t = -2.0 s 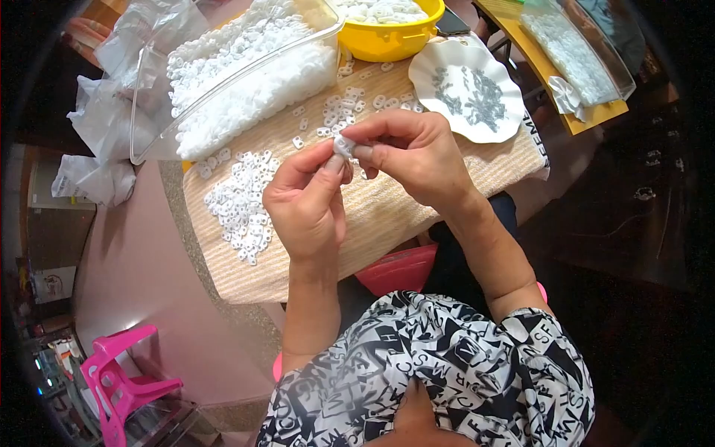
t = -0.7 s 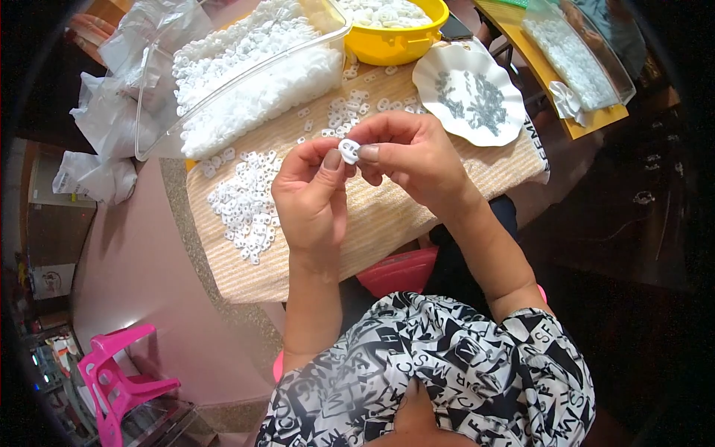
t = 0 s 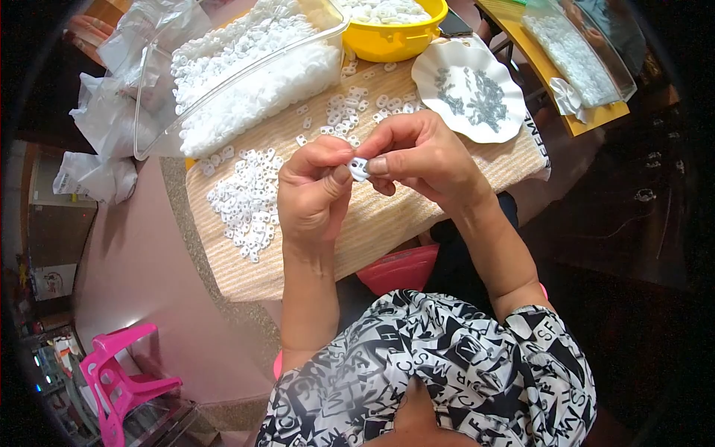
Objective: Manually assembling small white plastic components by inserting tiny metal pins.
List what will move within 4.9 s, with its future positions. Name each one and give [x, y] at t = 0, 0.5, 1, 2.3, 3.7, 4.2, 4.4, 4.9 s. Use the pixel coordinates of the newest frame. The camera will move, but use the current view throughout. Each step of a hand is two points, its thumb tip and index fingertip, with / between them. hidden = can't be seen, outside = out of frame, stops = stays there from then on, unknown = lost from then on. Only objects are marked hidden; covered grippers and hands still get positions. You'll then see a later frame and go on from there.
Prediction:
white plastic two-hole assembly: [359, 169] [353, 155] [390, 88] hidden hidden hidden hidden hidden
left hand: [347, 175]/[342, 158] [319, 153]/[335, 131] outside [464, 429]/[469, 410] outside [347, 190]/[351, 169] [334, 134]/[339, 129] [339, 141]/[348, 131]
right hand: [375, 165]/[363, 158] [371, 154]/[360, 145] [405, 89]/[398, 76] [465, 85]/[462, 83] [443, 99]/[433, 90] [462, 95]/[461, 92] [460, 90]/[463, 90] [458, 104]/[455, 101]

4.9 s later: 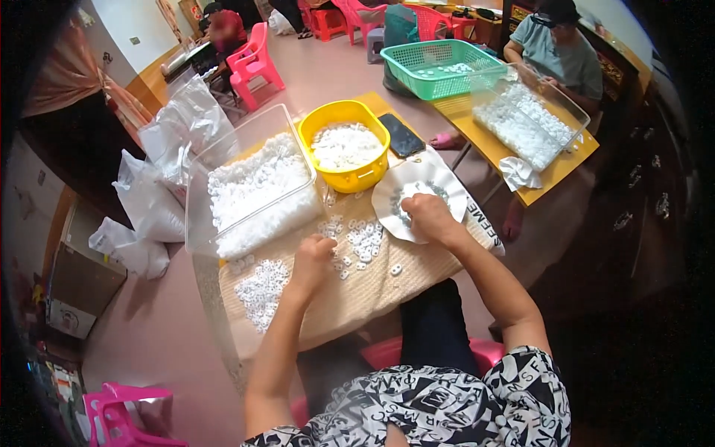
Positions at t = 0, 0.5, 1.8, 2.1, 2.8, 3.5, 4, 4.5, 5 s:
small white plastic insert: hidden hidden [329, 293] [323, 292] [331, 297] [332, 293] [299, 285] [314, 288] [330, 297]
white oval plastic shell: hidden hidden hidden hidden hidden hidden hidden [335, 266] [334, 287]
left hand: [326, 252]/[331, 245] [307, 274]/[300, 265] [335, 299]/[327, 285] [322, 297]/[320, 285] [329, 302]/[326, 295] [331, 297]/[328, 290] [298, 289]/[294, 281] [311, 294]/[310, 283] [328, 303]/[327, 291]
right hand: [414, 212]/[411, 210] [401, 207]/[400, 205] [334, 288]/[335, 283] [339, 287]/[335, 284] [340, 293]/[341, 294] [341, 289]/[338, 284] [329, 251]/[324, 247] [338, 264]/[330, 258] [338, 286]/[336, 281]

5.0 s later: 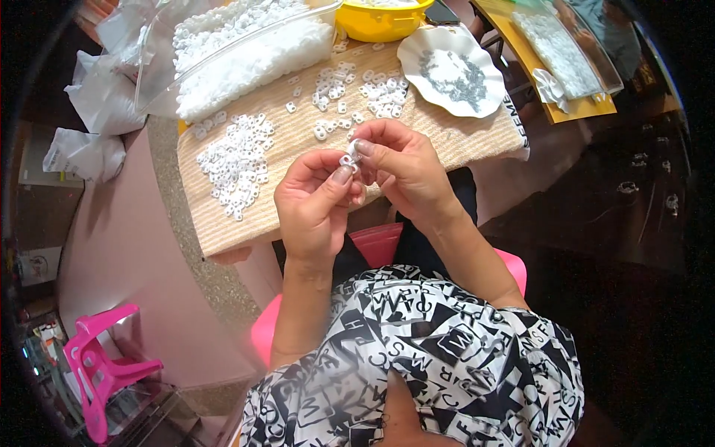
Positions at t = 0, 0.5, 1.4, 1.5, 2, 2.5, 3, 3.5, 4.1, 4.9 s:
small white plastic insert: [347, 163] [351, 164] [358, 170] [359, 170] [360, 173] [362, 178] [366, 194] [369, 200] [370, 84] hidden
white oval plastic shell: [354, 149] [365, 165] [378, 156] [379, 156] [370, 164] [373, 169] [369, 190] [372, 198] [372, 82] hidden
left hand: [343, 171]/[342, 154] [345, 170]/[344, 155] [356, 176]/[352, 158] [356, 177]/[352, 159] [357, 177]/[352, 161] [360, 183]/[356, 159] [371, 204]/[365, 175] [383, 209]/[369, 184] [312, 160]/[327, 143] [306, 143]/[304, 133]
right hand: [363, 147]/[357, 141] [373, 165]/[365, 158] [387, 162]/[376, 144] [386, 162]/[376, 143] [380, 172]/[367, 151] [380, 170]/[373, 158] [381, 193]/[380, 182] [384, 200]/[381, 191] [383, 85]/[379, 75] [461, 86]/[456, 81]

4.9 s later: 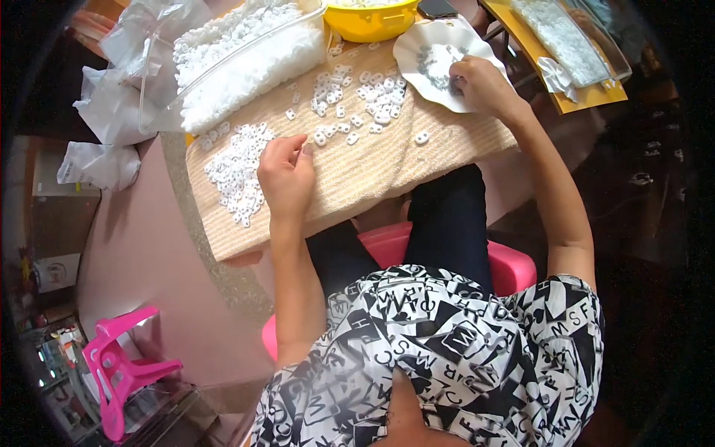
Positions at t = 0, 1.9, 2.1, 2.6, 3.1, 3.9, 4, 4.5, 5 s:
small white plastic insert: hidden [331, 175] [334, 176] [338, 179] [336, 179] [279, 165] [285, 165] [343, 174] [347, 175]
left hand: [308, 150]/[305, 140] [328, 182]/[319, 167] [330, 185]/[324, 167] [339, 186]/[332, 173] [340, 183]/[335, 175] [278, 173]/[271, 156] [283, 173]/[279, 156] [341, 183]/[338, 163] [342, 184]/[342, 164]
right hand: [462, 81]/[456, 76] [346, 158]/[340, 162] [346, 159]/[341, 165] [346, 168]/[344, 169] [344, 169]/[341, 171] [331, 138]/[324, 134] [333, 139]/[328, 133] [364, 159]/[350, 151] [369, 172]/[359, 165]

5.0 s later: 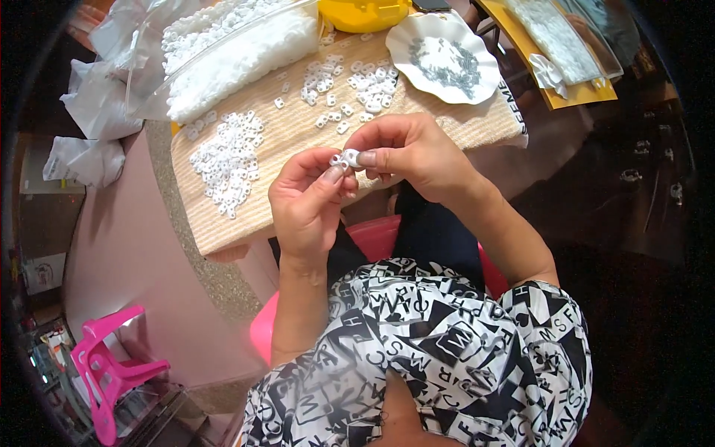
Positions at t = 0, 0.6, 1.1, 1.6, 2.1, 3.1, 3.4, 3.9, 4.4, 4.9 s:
small white plastic insert: [338, 162] [341, 166] [346, 167] [350, 170] [351, 171] [358, 206] [357, 206] [353, 163] hidden hidden
white oval plastic shell: [352, 158] [368, 143] [365, 146] [364, 149] [359, 160] [362, 202] [361, 204] [354, 162] hidden hidden
left hand: [334, 171]/[334, 151] [336, 174]/[336, 154] [344, 175]/[343, 154] [348, 177]/[344, 156] [350, 175]/[346, 156] [371, 215]/[355, 185] [367, 215]/[354, 187] [317, 175]/[327, 143] [341, 156]/[338, 146] [311, 110]/[310, 98]
right hand: [361, 159]/[351, 152] [369, 141]/[356, 137] [373, 151]/[360, 138] [373, 153]/[359, 139] [365, 167]/[355, 154] [372, 204]/[370, 192] [368, 205]/[366, 195] [366, 158]/[358, 146] outside [449, 75]/[438, 61]

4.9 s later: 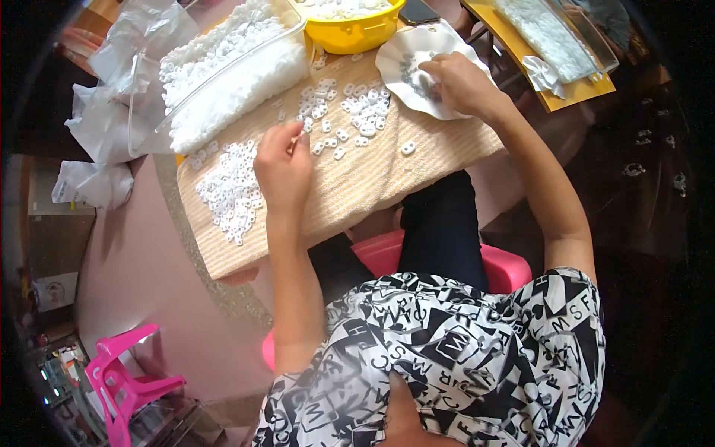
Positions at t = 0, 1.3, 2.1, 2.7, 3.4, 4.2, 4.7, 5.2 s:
small white plastic insert: hidden hidden hidden [318, 171] [314, 190] [322, 197] [322, 193] [251, 185]
tiny metal pin: hidden hidden hidden [342, 161] [320, 184] [324, 191] [323, 188] hidden
left hand: [305, 139]/[303, 128] [331, 150]/[329, 136] [317, 157]/[320, 148] [318, 178]/[317, 167] [308, 200]/[306, 182] [324, 202]/[317, 189] [321, 196]/[317, 186] [254, 195]/[244, 180]
right hand: [440, 89]/[428, 76] [407, 115]/[402, 122] [404, 143]/[403, 149] [348, 155]/[348, 157] [326, 177]/[326, 184] [330, 188]/[334, 184] [330, 188]/[328, 182] [334, 146]/[325, 141]

